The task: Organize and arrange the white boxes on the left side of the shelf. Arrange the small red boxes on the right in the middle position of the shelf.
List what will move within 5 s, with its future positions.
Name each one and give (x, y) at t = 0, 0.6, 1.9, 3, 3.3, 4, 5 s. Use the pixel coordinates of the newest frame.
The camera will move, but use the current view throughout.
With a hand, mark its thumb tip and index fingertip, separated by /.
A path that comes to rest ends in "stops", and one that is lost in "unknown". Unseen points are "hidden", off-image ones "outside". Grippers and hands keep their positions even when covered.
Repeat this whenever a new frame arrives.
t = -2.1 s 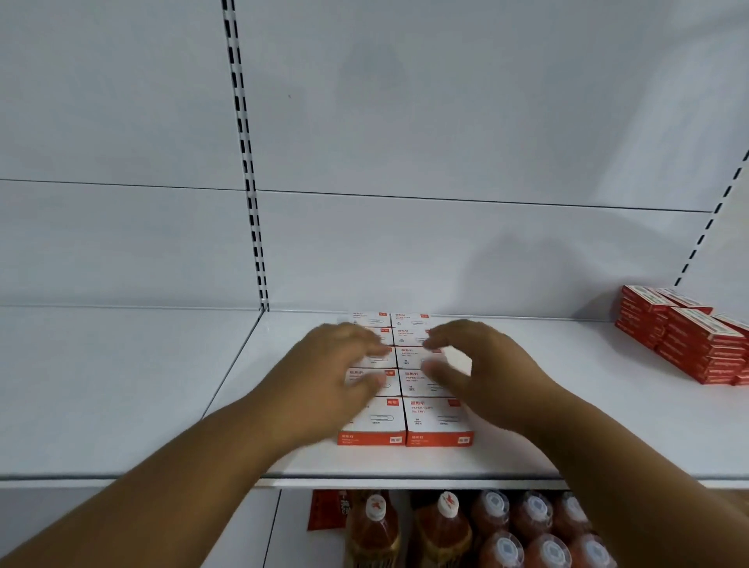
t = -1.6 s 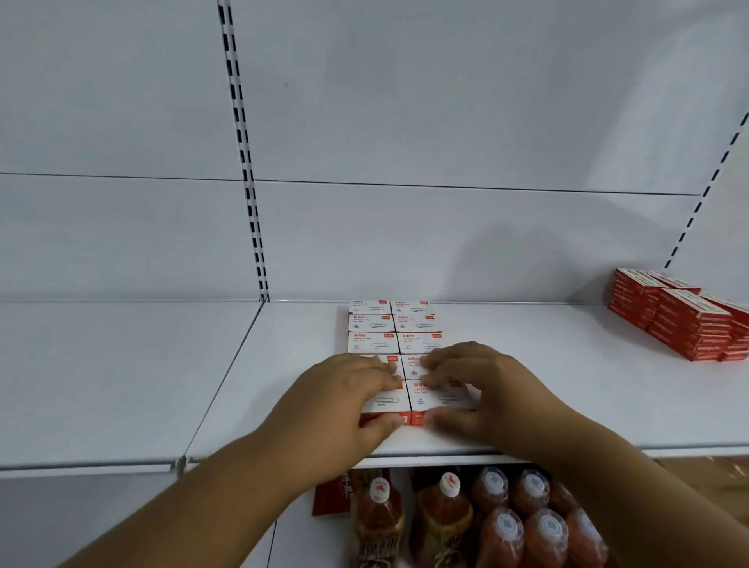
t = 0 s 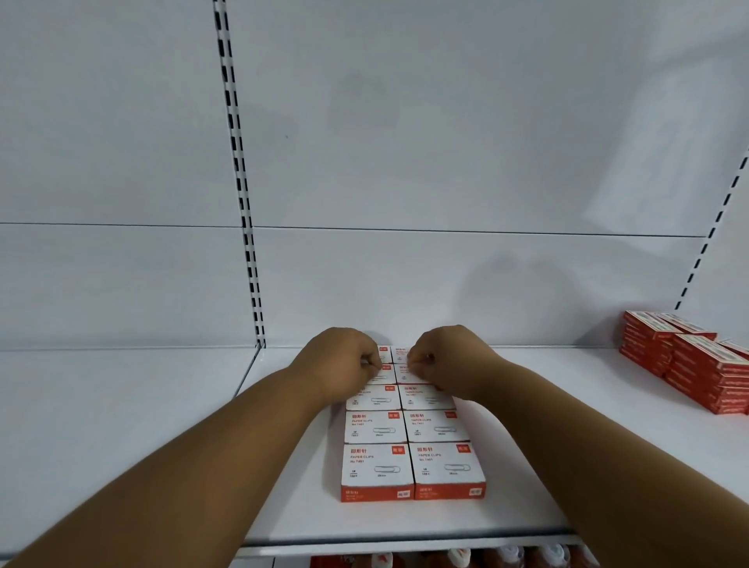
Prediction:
small red staple box: (712, 353) (712, 353) outside (602, 473) (676, 537) (692, 471) (639, 484)
small red staple box: (740, 351) (740, 351) outside outside outside outside (662, 469)
left hand: (376, 368)/(382, 368) (400, 347)/(402, 341) (720, 349)/(716, 366) (587, 463)/(551, 413) (616, 499)/(607, 460) (664, 466)/(648, 407) (621, 468)/(610, 437)
right hand: (417, 365)/(419, 375) (426, 336)/(421, 318) outside/(743, 335) outside/(737, 454) outside outside (686, 485)/(655, 440)

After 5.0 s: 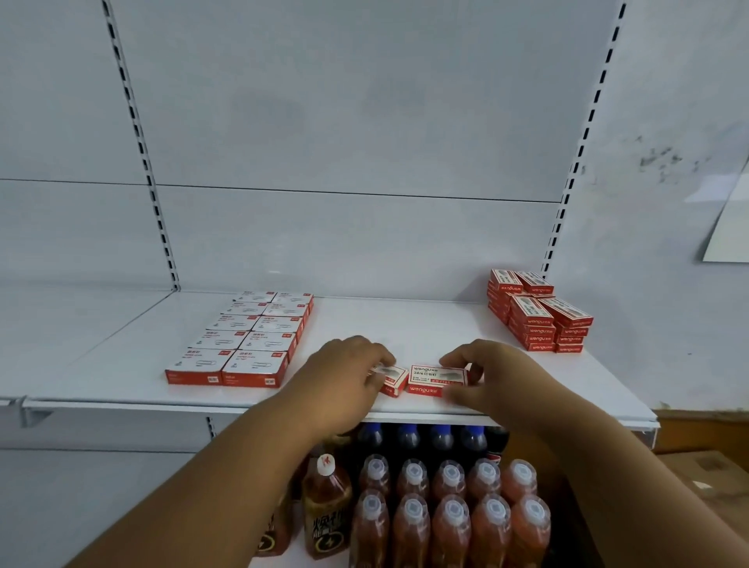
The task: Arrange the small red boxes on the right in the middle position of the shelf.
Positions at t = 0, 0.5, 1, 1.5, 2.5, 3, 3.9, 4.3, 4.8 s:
small red staple box: (531, 308) (531, 308) (531, 308) (531, 308) (535, 310) (503, 293) (383, 352) (388, 354) (390, 354)
small red staple box: (566, 310) (566, 310) (566, 310) (566, 310) (581, 307) (591, 274) (429, 353) stops
left hand: (387, 370)/(397, 352) (390, 379)/(399, 354) (378, 378)/(388, 355) (380, 382)/(390, 358) (542, 311)/(524, 315) (491, 303)/(501, 282) (359, 338)/(384, 337) (362, 345)/(387, 336) (375, 348)/(382, 345)
right hand: (441, 387)/(437, 357) (435, 386)/(423, 365) (448, 387)/(440, 369) (448, 389)/(441, 370) (580, 315)/(582, 299) (589, 301)/(591, 271) (439, 349)/(429, 335) (424, 354)/(421, 343) (425, 354)/(427, 355)

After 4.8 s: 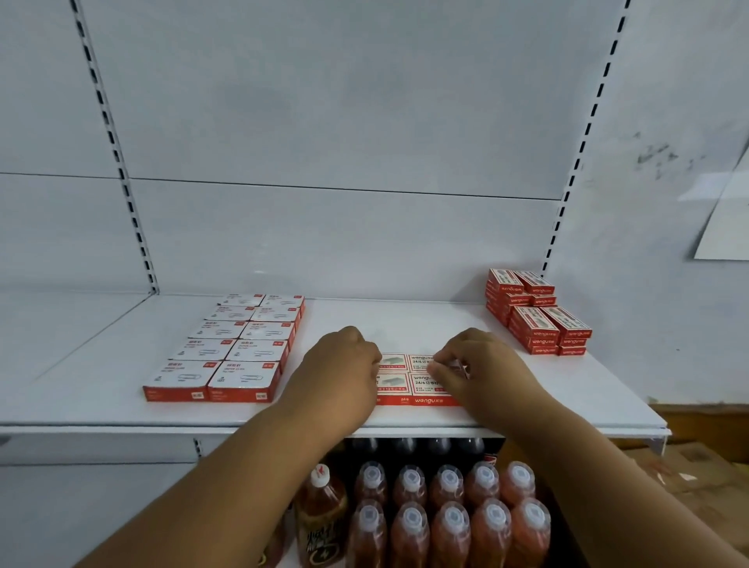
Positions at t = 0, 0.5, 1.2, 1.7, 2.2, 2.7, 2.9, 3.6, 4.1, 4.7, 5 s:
small red staple box: (535, 320) (535, 320) (535, 320) (535, 320) (535, 320) (535, 320) (535, 320) (536, 320) (506, 278) (384, 304) (374, 320)
small red staple box: (566, 320) (566, 320) (566, 320) (566, 320) (566, 320) (566, 320) (566, 320) (566, 320) (570, 303) (478, 321) (462, 324)
left hand: (375, 356)/(381, 352) (401, 369)/(400, 350) (408, 380)/(405, 349) (415, 392)/(411, 339) (416, 389)/(413, 343) (426, 376)/(420, 323) (465, 352)/(464, 318) (544, 319)/(533, 338) (506, 289)/(497, 295) (389, 309)/(390, 303) (388, 319)/(371, 297)
right hand: (428, 362)/(430, 362) (425, 380)/(426, 367) (429, 392)/(430, 373) (429, 391)/(429, 372) (428, 394)/(431, 374) (442, 364)/(443, 353) (498, 339)/(497, 330) (557, 333)/(567, 320) (569, 320)/(575, 299) (473, 325)/(479, 284) (466, 318)/(475, 313)

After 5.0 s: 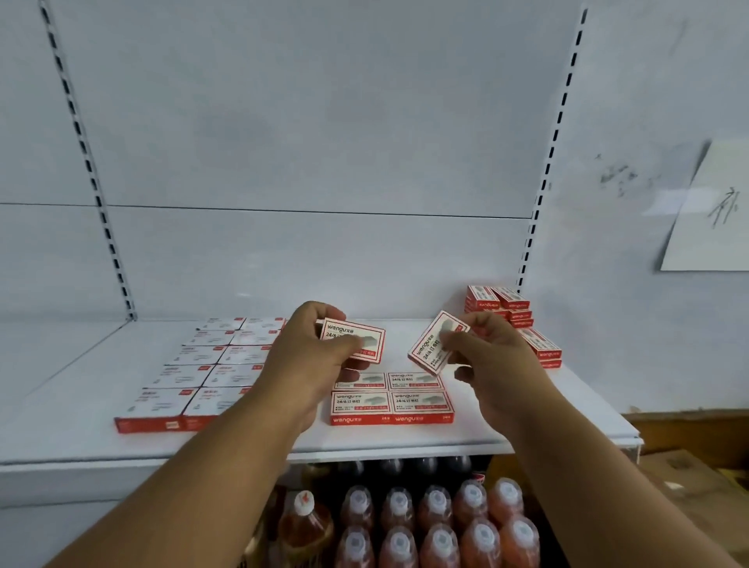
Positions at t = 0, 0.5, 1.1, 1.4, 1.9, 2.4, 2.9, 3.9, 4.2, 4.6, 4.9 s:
small red staple box: (352, 341) (359, 349) (370, 363) stops
small red staple box: (439, 342) (415, 351) (402, 363) (409, 363) stops
small red staple box: (510, 343) (510, 343) (510, 343) (510, 343) (510, 343) (510, 343) (507, 339) (481, 313) (397, 307) (355, 341) (367, 348)
small red staple box: (540, 343) (540, 343) (540, 343) (540, 343) (540, 343) (540, 343) (537, 340) (548, 306) (471, 314) (405, 336) (401, 346)
left hand: (365, 339)/(348, 318) (340, 337)/(354, 329) (359, 351)/(363, 346) (379, 368)/(383, 352) (408, 360)/(412, 334) (521, 333)/(514, 328) (520, 339)/(500, 325) (472, 309)/(477, 304) (387, 302)/(396, 294) (337, 329)/(350, 328) (350, 338)/(362, 344)
right hand: (442, 336)/(451, 331) (421, 339)/(422, 335) (411, 354)/(405, 348) (404, 370)/(403, 360) (446, 350)/(447, 336) (539, 344)/(544, 334) (541, 343)/(544, 338) (549, 328)/(541, 318) (460, 327)/(468, 294) (412, 326)/(407, 322) (415, 338)/(407, 346)

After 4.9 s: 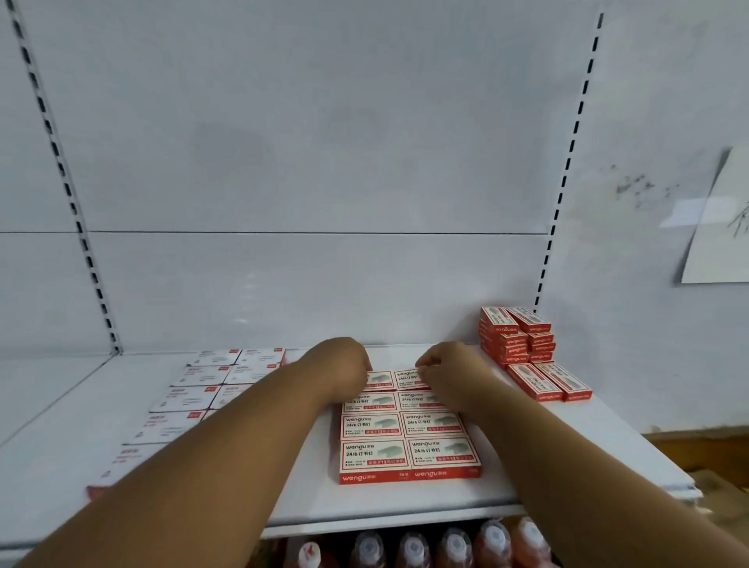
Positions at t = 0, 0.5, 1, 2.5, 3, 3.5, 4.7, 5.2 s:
small red staple box: (534, 382) (534, 382) hidden (537, 375) (522, 374) (422, 341) (368, 369) (368, 369)
small red staple box: (564, 381) (564, 381) (564, 381) (588, 368) (568, 355) (469, 330) (411, 366) (411, 366)
left hand: (357, 372)/(370, 377) (382, 381)/(393, 375) (412, 373)/(425, 362) (554, 391)/(522, 359) (509, 380)/(515, 360) (414, 342)/(427, 327) (368, 356)/(378, 353) (458, 331)/(463, 315)
right hand: (429, 369)/(420, 378) (417, 375)/(416, 376) (453, 354)/(448, 347) (582, 381)/(577, 371) (568, 364)/(555, 353) (474, 338)/(466, 319) (407, 358)/(406, 349) (508, 315)/(498, 304)

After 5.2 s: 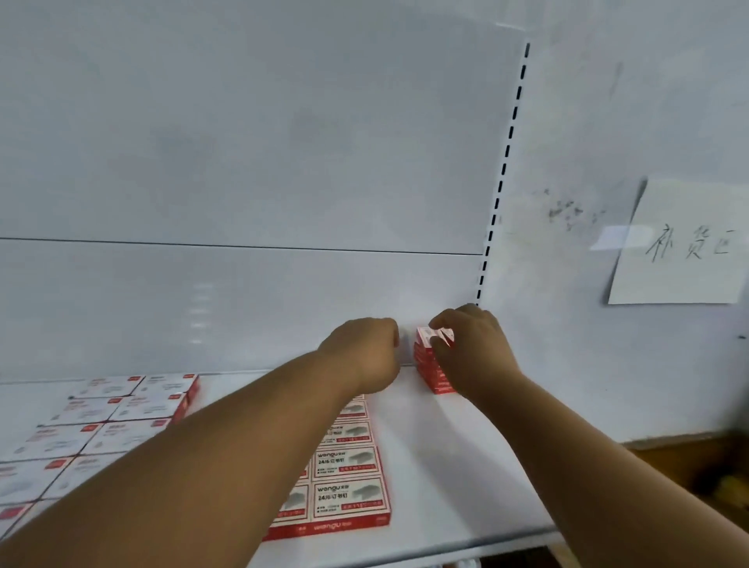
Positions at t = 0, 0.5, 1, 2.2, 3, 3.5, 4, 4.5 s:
small red staple box: (429, 337) (435, 340) (404, 329) (284, 488) (287, 487) (285, 486) hidden hidden
small red staple box: (466, 340) (466, 340) (467, 316) (355, 482) (351, 485) (352, 487) (364, 493) (364, 493)
left hand: (387, 355)/(395, 337) (438, 340)/(426, 347) (396, 332)/(402, 317) (289, 504)/(294, 444) (291, 503)/(299, 445) (293, 507)/(300, 447) (424, 415)/(419, 384) (449, 344)/(420, 355)
right hand: (439, 338)/(431, 325) (473, 340)/(479, 334) (479, 333)/(469, 319) (345, 505)/(349, 450) (352, 516)/(348, 484) (343, 509)/(345, 470) (463, 391)/(459, 377) (469, 356)/(472, 355)

